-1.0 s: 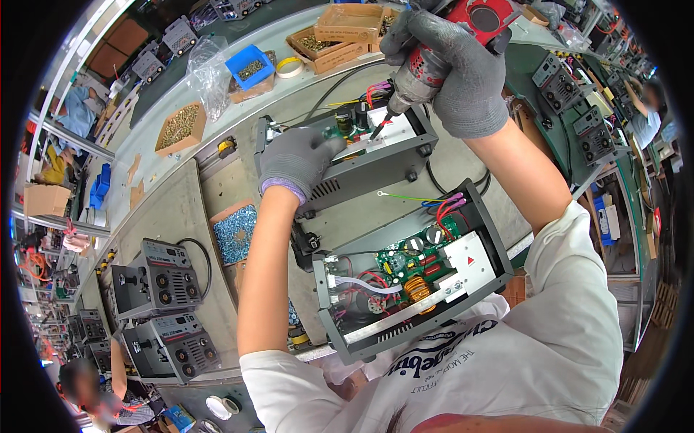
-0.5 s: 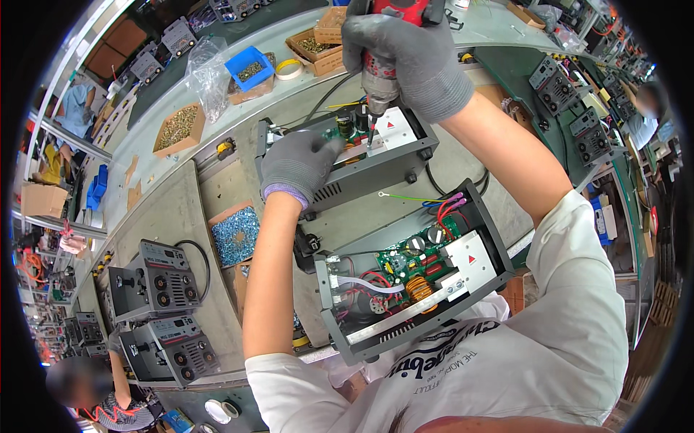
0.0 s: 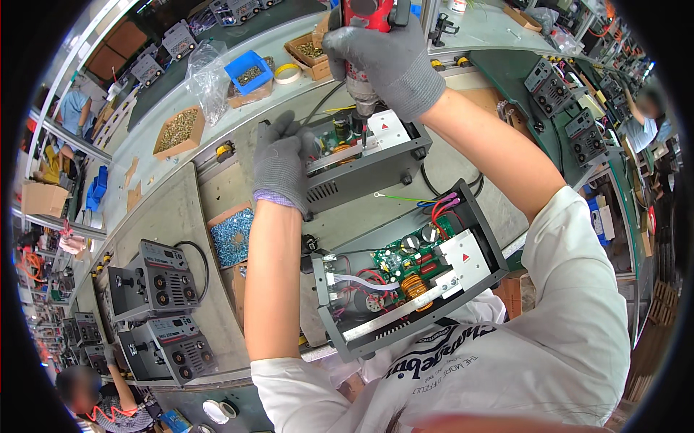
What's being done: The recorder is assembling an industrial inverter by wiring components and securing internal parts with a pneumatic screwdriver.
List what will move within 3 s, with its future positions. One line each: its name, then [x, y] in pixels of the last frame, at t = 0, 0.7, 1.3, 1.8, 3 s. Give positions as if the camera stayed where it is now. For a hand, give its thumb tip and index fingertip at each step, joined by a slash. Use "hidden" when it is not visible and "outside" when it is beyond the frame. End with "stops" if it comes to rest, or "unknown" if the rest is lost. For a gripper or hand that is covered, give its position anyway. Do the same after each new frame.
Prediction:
red and grey power screwdriver: [364, 49] [384, 38] [435, 54] [426, 50] [370, 59]
left hand: [294, 131]/[292, 114] [308, 137]/[311, 136] [302, 138]/[308, 136] [302, 145]/[321, 145] [309, 155]/[304, 137]
right hand: [318, 52]/[328, 49] outside outside/[411, 2] [405, 1]/[402, 13] [324, 29]/[340, 38]

